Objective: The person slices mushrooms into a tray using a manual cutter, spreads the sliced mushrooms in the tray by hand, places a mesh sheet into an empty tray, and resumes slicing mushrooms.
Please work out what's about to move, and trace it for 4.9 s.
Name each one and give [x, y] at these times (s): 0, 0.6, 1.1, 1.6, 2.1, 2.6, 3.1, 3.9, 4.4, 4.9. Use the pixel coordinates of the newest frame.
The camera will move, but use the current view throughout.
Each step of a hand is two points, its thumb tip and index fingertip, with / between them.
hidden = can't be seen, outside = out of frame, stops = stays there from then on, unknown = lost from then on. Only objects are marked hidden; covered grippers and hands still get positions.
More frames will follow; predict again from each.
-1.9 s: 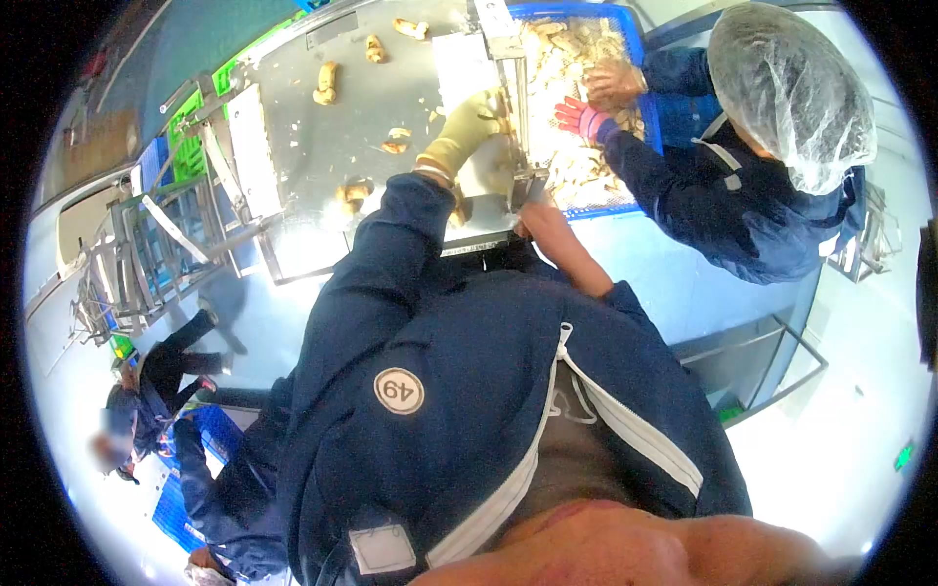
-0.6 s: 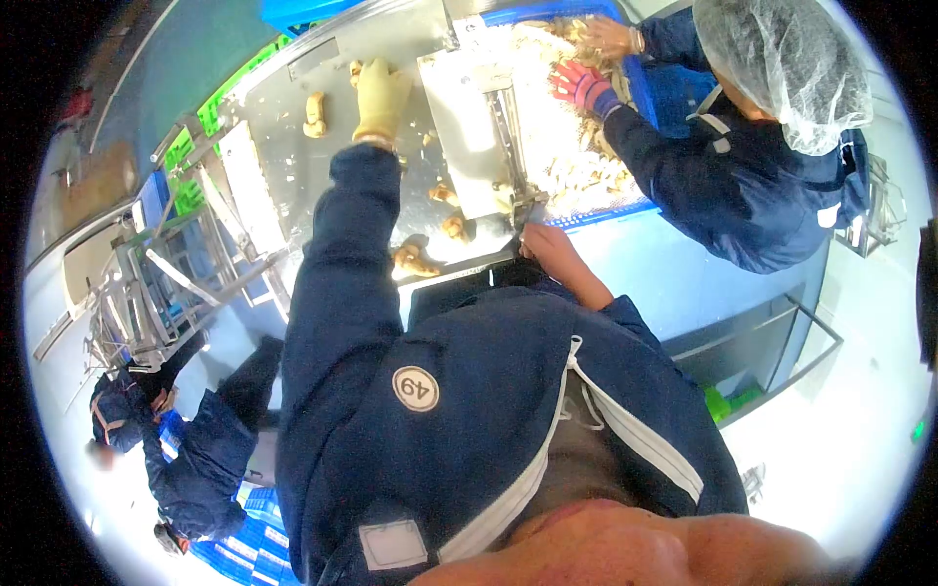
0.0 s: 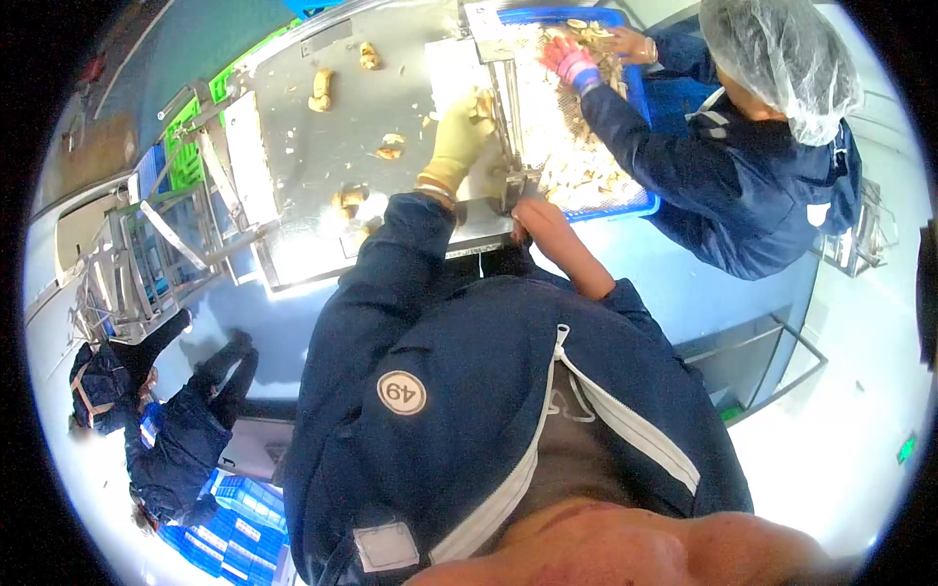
short brown and cream mushroom: [390, 146] [390, 146] [390, 146] [390, 146] [390, 146] [426, 122] [481, 115] [486, 113] [497, 103] hidden
long brown and cream mushroom: [321, 89] [321, 89] [321, 89] [321, 89] [321, 89] [321, 89] [321, 89] [321, 89] [321, 89] [355, 95]
left hand: [488, 118]/[483, 102] [495, 131]/[486, 117] [498, 132]/[494, 119] [498, 128]/[495, 115] [494, 128]/[482, 100] [432, 130]/[432, 119] [485, 115]/[480, 115] [489, 114]/[485, 115] [489, 101]/[488, 98] [373, 103]/[364, 93]

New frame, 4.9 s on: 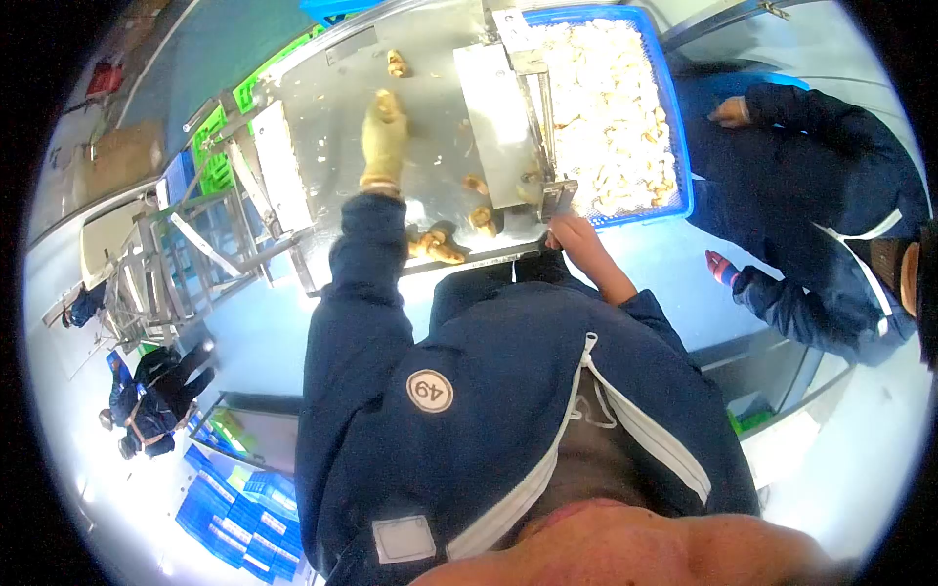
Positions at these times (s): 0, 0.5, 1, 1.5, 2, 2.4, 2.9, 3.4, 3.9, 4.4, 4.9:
long brown and cream mushroom: [385, 104] [446, 106] [517, 116] [521, 122] [520, 119] [522, 118] [523, 118] [524, 119] [525, 124] [526, 120] hidden
left hand: [404, 112]/[394, 101] [483, 124]/[480, 113] [506, 106]/[509, 103] [515, 118]/[517, 107] [515, 115]/[515, 106] [518, 115]/[516, 106] [519, 120]/[520, 109] [522, 122]/[523, 111] [525, 121]/[525, 113] [535, 114]/[537, 115] [410, 72]/[408, 62]

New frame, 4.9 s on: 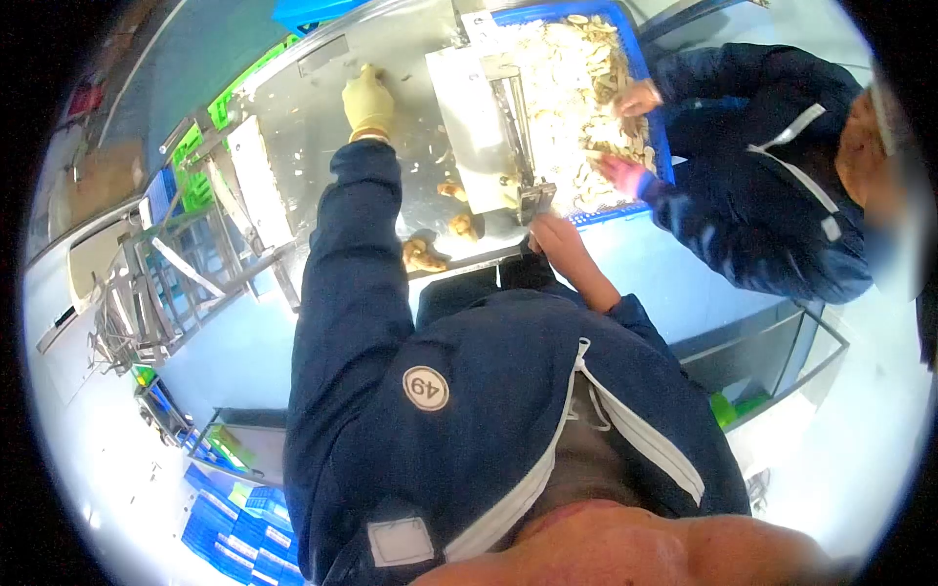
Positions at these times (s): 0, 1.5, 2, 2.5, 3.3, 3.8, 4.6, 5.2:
small brown and cream mushroom: [369, 72] [495, 122] [495, 125] [493, 118] hidden hidden hidden hidden
stubby brown and cream mushroom: [465, 226] [465, 226] [465, 226] [465, 226] [465, 226] [439, 179] [495, 135] [495, 129]
left hand: [382, 80]/[379, 70] [498, 133]/[495, 120] [498, 136]/[498, 122] [498, 124]/[498, 116] [473, 170]/[463, 157] [456, 182]/[442, 170] [501, 138]/[489, 124] [503, 137]/[493, 132]

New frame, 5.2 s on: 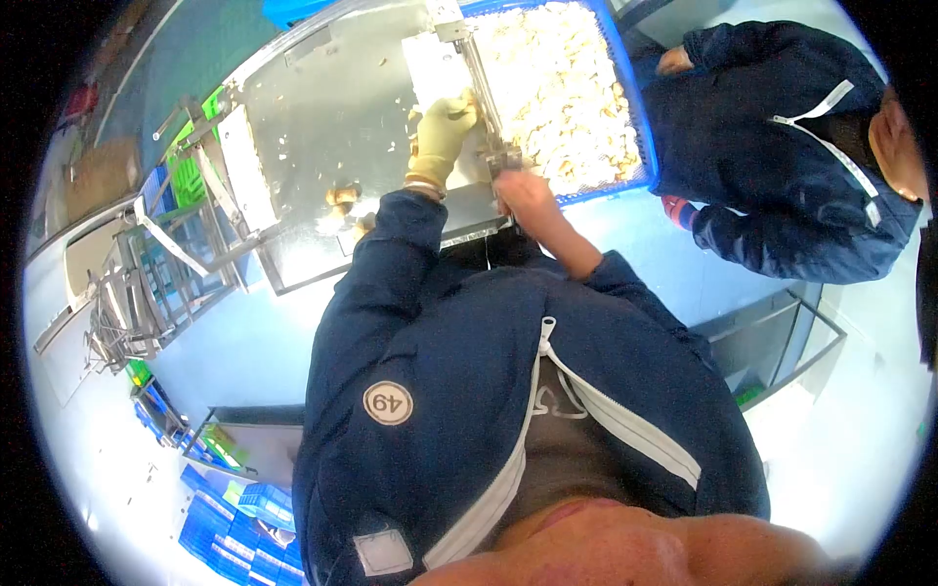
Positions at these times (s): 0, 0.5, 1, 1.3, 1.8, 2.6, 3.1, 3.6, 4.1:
small brown and cream mushroom: hidden hidden hidden hidden hidden [416, 125] [410, 152] [466, 101] [468, 103]
left hand: [475, 112]/[466, 107] [474, 111]/[468, 105] [470, 112]/[470, 106] [468, 111]/[466, 104] [472, 111]/[469, 105] [425, 131]/[418, 120] [411, 155]/[406, 145] [463, 108]/[460, 108] [468, 102]/[469, 106]
right hand: [504, 186]/[502, 199] [502, 202]/[503, 204] [502, 191]/[503, 201] [505, 186]/[504, 200] [503, 189]/[505, 194] [503, 207]/[505, 207] [502, 208]/[504, 205] [502, 209]/[504, 205] [501, 200]/[506, 204]

